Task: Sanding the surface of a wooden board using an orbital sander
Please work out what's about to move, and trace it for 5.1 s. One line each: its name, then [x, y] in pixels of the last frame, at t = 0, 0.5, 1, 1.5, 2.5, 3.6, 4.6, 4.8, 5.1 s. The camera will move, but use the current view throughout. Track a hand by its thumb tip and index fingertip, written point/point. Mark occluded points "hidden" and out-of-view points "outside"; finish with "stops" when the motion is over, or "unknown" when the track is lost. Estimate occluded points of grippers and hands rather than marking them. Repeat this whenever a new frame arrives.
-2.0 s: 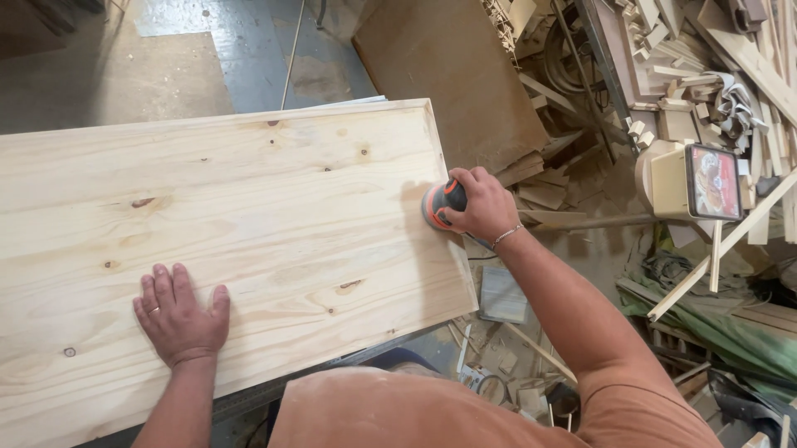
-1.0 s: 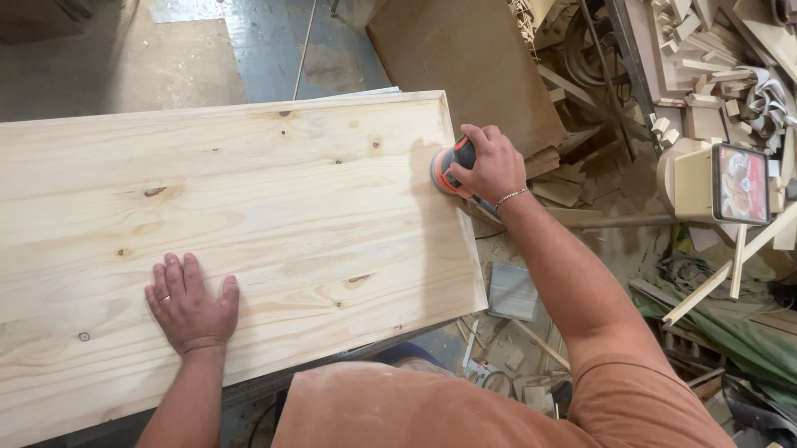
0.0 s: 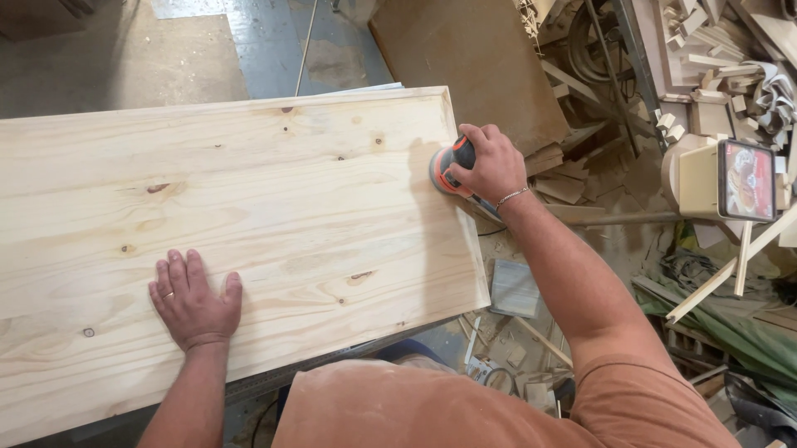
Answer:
orange and black orbital sander: [453, 168] [455, 180] [452, 215] [444, 181] [448, 206] [434, 173] [410, 216] [404, 201] [406, 172]
right hand: [456, 170]/[464, 131] [458, 186]/[464, 145] [455, 225]/[460, 184] [445, 185]/[456, 145] [450, 214]/[455, 172] [438, 178]/[443, 135] [412, 228]/[410, 184] [407, 211]/[404, 166] [409, 178]/[409, 134]

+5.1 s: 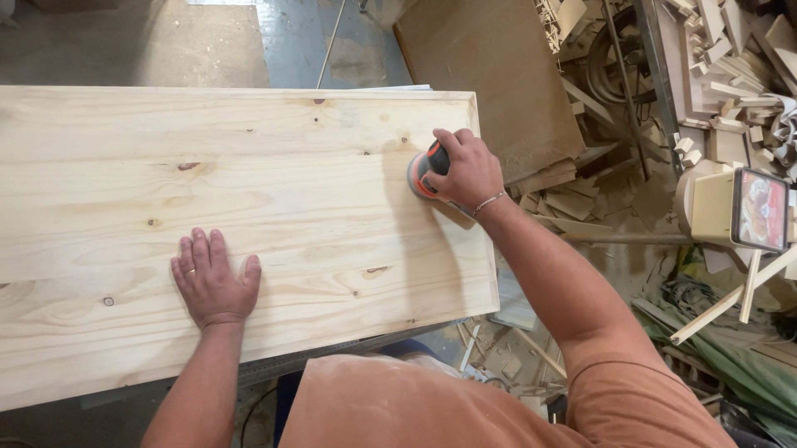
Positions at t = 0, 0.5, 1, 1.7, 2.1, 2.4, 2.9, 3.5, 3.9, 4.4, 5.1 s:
orange and black orbital sander: [430, 172] [414, 177] [382, 191] [392, 178] [433, 170] [446, 178] [413, 215] [371, 210] [402, 184] [436, 213] [390, 243]
right hand: [432, 178]/[436, 134] [412, 185]/[416, 141] [373, 202]/[372, 158] [390, 190]/[387, 144] [433, 175]/[440, 132] [447, 186]/[454, 142] [413, 229]/[411, 185] [366, 224]/[360, 180] [400, 196]/[401, 150] [437, 227]/[439, 183] [389, 258]/[382, 216]

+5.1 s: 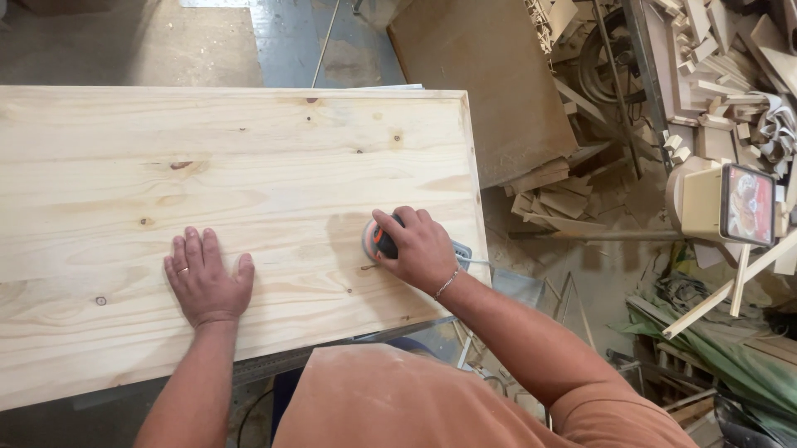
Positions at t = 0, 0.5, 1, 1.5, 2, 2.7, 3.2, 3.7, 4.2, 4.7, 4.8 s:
orange and black orbital sander: [385, 240] [394, 209] [413, 233] [382, 261] [392, 261] [423, 237] [417, 198] [405, 182] [370, 252] [299, 313] [281, 315]
left hand: [246, 259]/[207, 231] [246, 259]/[208, 231] [246, 259]/[208, 232] [247, 259]/[208, 231] [247, 258]/[208, 232] [246, 258]/[208, 232] [247, 259]/[208, 232] [246, 259]/[208, 232] [247, 258]/[206, 231] [250, 272]/[223, 234] [238, 283]/[218, 242]
right hand: [384, 256]/[376, 214] [394, 223]/[392, 179] [415, 247]/[413, 205] [380, 278]/[372, 236] [391, 280]/[386, 239] [425, 250]/[428, 206] [418, 207]/[423, 163] [403, 192]/[407, 147] [366, 268]/[365, 224] [290, 330]/[294, 284] [274, 332]/[278, 286]

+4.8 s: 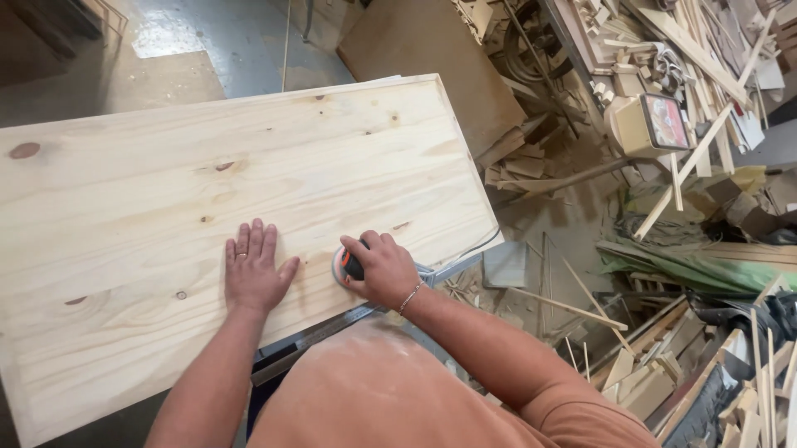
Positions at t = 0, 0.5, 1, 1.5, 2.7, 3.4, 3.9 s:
orange and black orbital sander: [352, 264] [348, 214] [346, 156] [329, 151] [273, 285] [288, 242] [259, 196]
left hand: [298, 259]/[271, 230] [208, 287]/[168, 261] [207, 288]/[164, 261] [204, 288]/[161, 262] [161, 295]/[112, 273] [88, 343]/[54, 369] [98, 346]/[14, 348]
right hand: [350, 280]/[345, 240] [348, 219]/[349, 179] [346, 156]/[346, 119] [329, 156]/[322, 119] [278, 301]/[268, 262] [283, 250]/[290, 210] [252, 195]/[259, 158]

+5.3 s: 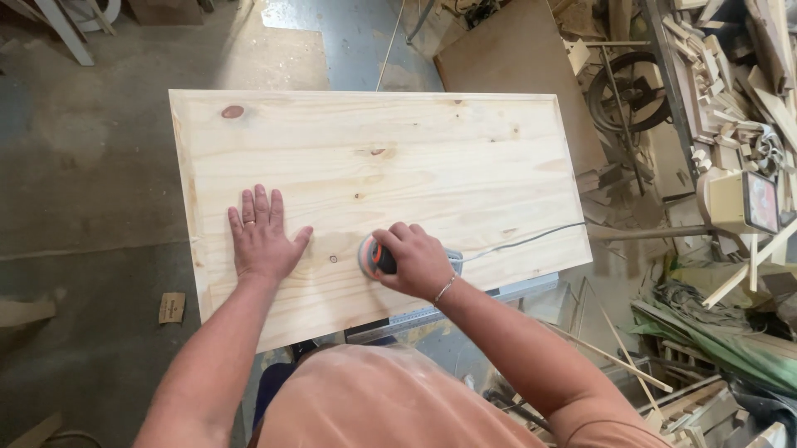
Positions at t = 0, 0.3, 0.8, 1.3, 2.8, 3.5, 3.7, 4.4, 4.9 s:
orange and black orbital sander: [380, 256] [367, 275] [361, 211] [378, 162] [351, 262] [343, 220] [340, 199] [367, 148] [348, 182]
right hand: [380, 275]/[377, 238] [370, 293]/[362, 257] [363, 222]/[361, 182] [377, 162]/[388, 126] [355, 281]/[347, 244] [345, 233]/[340, 194] [343, 208]/[338, 169] [364, 145]/[373, 110] [349, 193]/[348, 150]

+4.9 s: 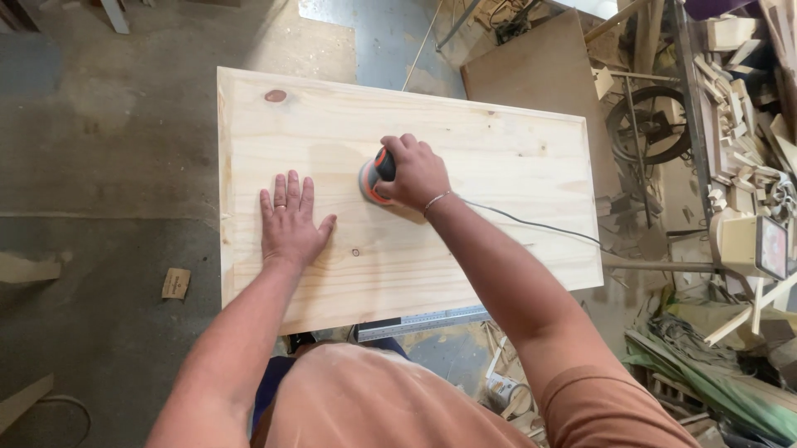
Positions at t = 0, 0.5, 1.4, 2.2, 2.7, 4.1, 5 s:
orange and black orbital sander: [381, 175] [372, 235] [357, 214] [395, 139] [377, 167] [388, 163] [442, 140]
right hand: [381, 187]/[385, 144] [374, 252]/[370, 212] [357, 227]/[356, 185] [397, 137]/[407, 102] [380, 175]/[381, 132] [386, 166]/[394, 127] [444, 135]/[456, 108]

